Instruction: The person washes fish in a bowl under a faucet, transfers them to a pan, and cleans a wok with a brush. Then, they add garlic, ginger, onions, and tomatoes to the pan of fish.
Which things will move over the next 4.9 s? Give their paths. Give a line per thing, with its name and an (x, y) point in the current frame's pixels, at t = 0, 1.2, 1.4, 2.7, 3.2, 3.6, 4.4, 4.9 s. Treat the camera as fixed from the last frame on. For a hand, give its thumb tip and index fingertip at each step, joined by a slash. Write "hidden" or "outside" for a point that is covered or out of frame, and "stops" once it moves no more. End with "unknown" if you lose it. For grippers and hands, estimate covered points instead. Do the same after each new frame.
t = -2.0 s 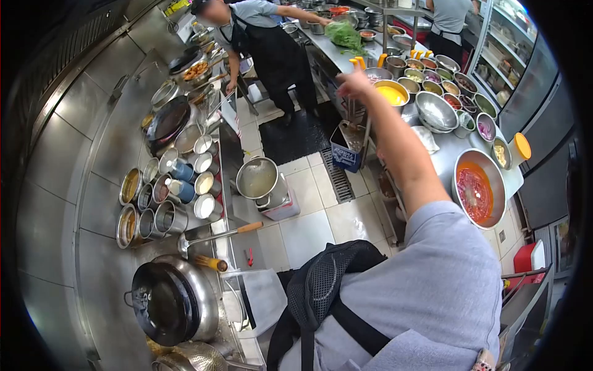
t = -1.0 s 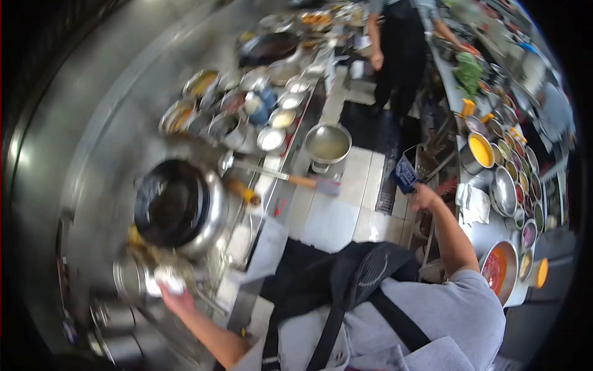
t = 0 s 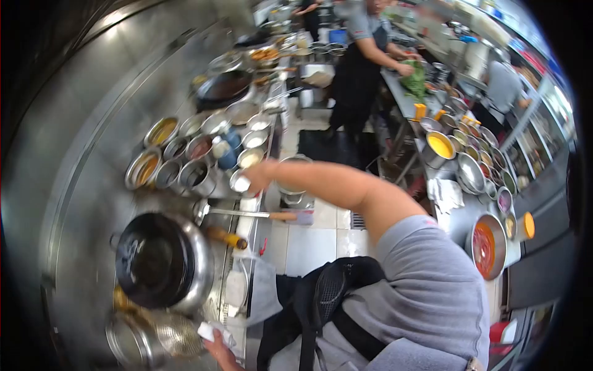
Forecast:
white cloth: (215, 333) (226, 252) (247, 237) (189, 292) (183, 287) stops
bamboo wok brush: (227, 237) (227, 237) (227, 237) (227, 237) (221, 237) (121, 217) (124, 215) (157, 243)
left hand: (216, 327)/(211, 323) (229, 249)/(225, 245) (247, 229)/(247, 228) (182, 291)/(185, 283) (176, 282)/(179, 280) (175, 280)/(178, 279) (179, 279)/(181, 278) (177, 279)/(182, 275)
right hand: (254, 188)/(245, 181) (365, 198)/(359, 184) (375, 184)/(367, 171) (261, 223)/(253, 214) (221, 240)/(218, 226) (122, 226)/(123, 218) (130, 219)/(125, 212) (155, 236)/(150, 235)

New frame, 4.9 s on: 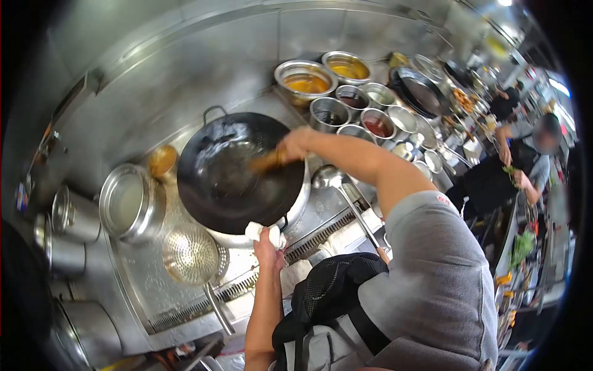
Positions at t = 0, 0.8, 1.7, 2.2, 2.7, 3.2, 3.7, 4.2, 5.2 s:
white cloth: (265, 234) (338, 284) (338, 254) (343, 267) (320, 290) (261, 324) (255, 292) (262, 300) hidden
bamboo wok brush: (270, 161) (333, 217) stops
left hand: (263, 225)/(272, 225) (347, 285)/(342, 274) (342, 259)/(335, 250) (350, 270)/(340, 254) (325, 299)/(319, 286) (269, 327)/(254, 312) (263, 297)/(244, 287) (262, 309)/(247, 294) (348, 340)/(351, 332)
right hand: (282, 161)/(274, 151) (356, 240)/(354, 223) outside (419, 357)/(421, 353) (414, 346)/(414, 341) (407, 338)/(406, 334) (411, 338)/(410, 332) (402, 348)/(402, 340) outside

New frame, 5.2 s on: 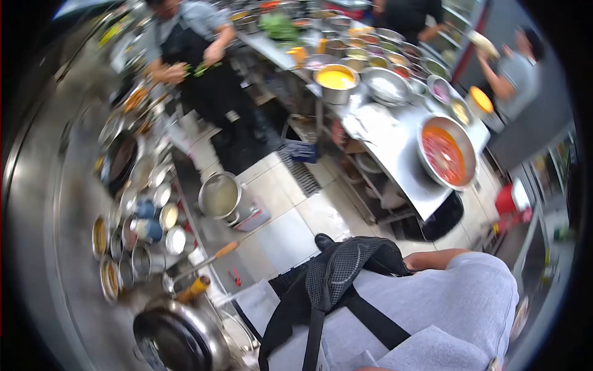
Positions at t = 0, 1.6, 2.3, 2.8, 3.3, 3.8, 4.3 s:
small steel bowl for garlic and ginger: (461, 111) (461, 111) (464, 118) (511, 166) (531, 236) (533, 274) (524, 290)
wide metal pan of fish: hidden (518, 317) (518, 317) (520, 315) (510, 322) (500, 329) (500, 329)
left hand: (307, 292)/(303, 284) (495, 151)/(491, 149) (466, 125)/(462, 126) (505, 170)/(503, 170) (524, 228)/(524, 228) (524, 267)/(524, 265) (518, 285)/(518, 280)
right hand: (391, 265)/(389, 264) (437, 362)/(436, 360) (515, 317)/(516, 317) (516, 314)/(518, 312) (505, 323)/(506, 321) (530, 293)/(540, 286) (516, 289)/(520, 280)

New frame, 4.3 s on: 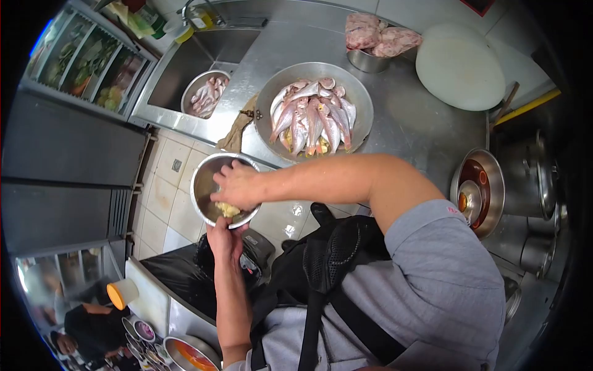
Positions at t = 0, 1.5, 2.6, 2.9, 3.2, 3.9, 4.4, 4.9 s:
small steel bowl for garlic and ginger: (225, 190) (243, 126) (225, 146) (231, 145) (259, 127) (231, 135) stops
large ginger slices: (241, 142) (241, 142) (241, 142) (241, 142) (268, 124) (325, 91) (307, 101) (295, 82)
left hand: (229, 215)/(221, 199) (244, 147)/(230, 131) (226, 171)/(212, 155) (231, 170)/(216, 154) (255, 150)/(239, 128) (226, 155)/(220, 149) (269, 114)/(253, 103) (286, 81)/(281, 81)
right hand: (236, 203)/(219, 195) (314, 74)/(314, 64) (332, 69)/(330, 59) (299, 107)/(283, 92) (277, 129)/(260, 122) (324, 88)/(325, 88) (308, 96)/(308, 96) (316, 64)/(320, 66)

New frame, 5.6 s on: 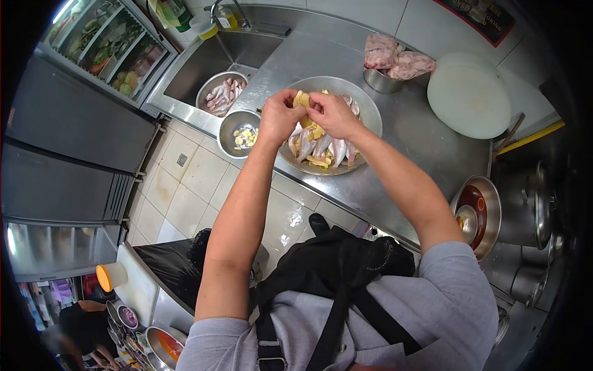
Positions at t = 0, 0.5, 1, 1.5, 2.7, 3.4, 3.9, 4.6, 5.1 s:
large ginger slices: (301, 100) (290, 115) (298, 139) (323, 116) (354, 100) (333, 110) (319, 117) (358, 85) (346, 72)
left hand: (304, 107)/(303, 100) (276, 113)/(273, 106) (302, 121)/(302, 117) (318, 121)/(317, 117) (302, 121)/(302, 117) (313, 75)/(312, 66) (319, 125)/(317, 114) (291, 70)/(285, 65) (312, 74)/(310, 65)
right hand: (306, 111)/(311, 110) (306, 114)/(308, 120) (300, 131)/(307, 135) (324, 126)/(327, 126) (355, 101)/(358, 106) (351, 121)/(350, 122) (323, 120)/(324, 114) (362, 77)/(365, 82) (346, 71)/(349, 77)

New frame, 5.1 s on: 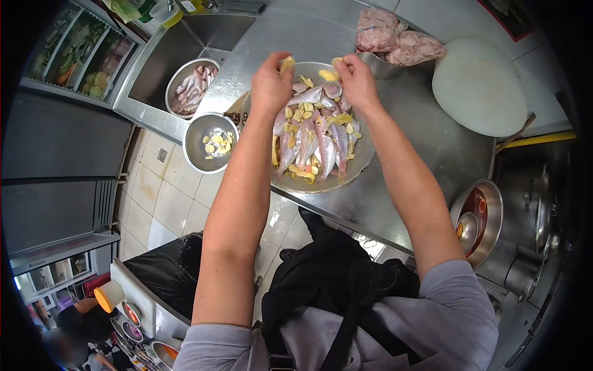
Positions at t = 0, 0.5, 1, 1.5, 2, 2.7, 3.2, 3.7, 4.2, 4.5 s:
small steel bowl for garlic and ginger: (211, 143) (211, 143) (211, 143) (203, 142) (262, 68) (163, 233) (166, 290) (171, 325) (160, 323) (160, 323)
large ginger slices: (337, 63) (327, 81) hidden hidden hidden hidden hidden hidden hidden hidden
left hand: (289, 67)/(286, 55) (283, 79)/(282, 70) (191, 142)/(183, 138) (175, 158)/(173, 156) (215, 79)/(213, 81) (147, 259)/(147, 259) (165, 315)/(166, 317) (178, 340)/(179, 338) (154, 335)/(156, 332) (139, 338)/(143, 340)
right hand: (337, 60)/(340, 67) (334, 77)/(334, 73) (330, 101)/(321, 93) (202, 161)/(186, 145) (258, 100)/(276, 87) (311, 136)/(311, 121) (288, 66)/(281, 58) (337, 67)/(335, 59) (301, 51)/(297, 41) (326, 78)/(325, 66)

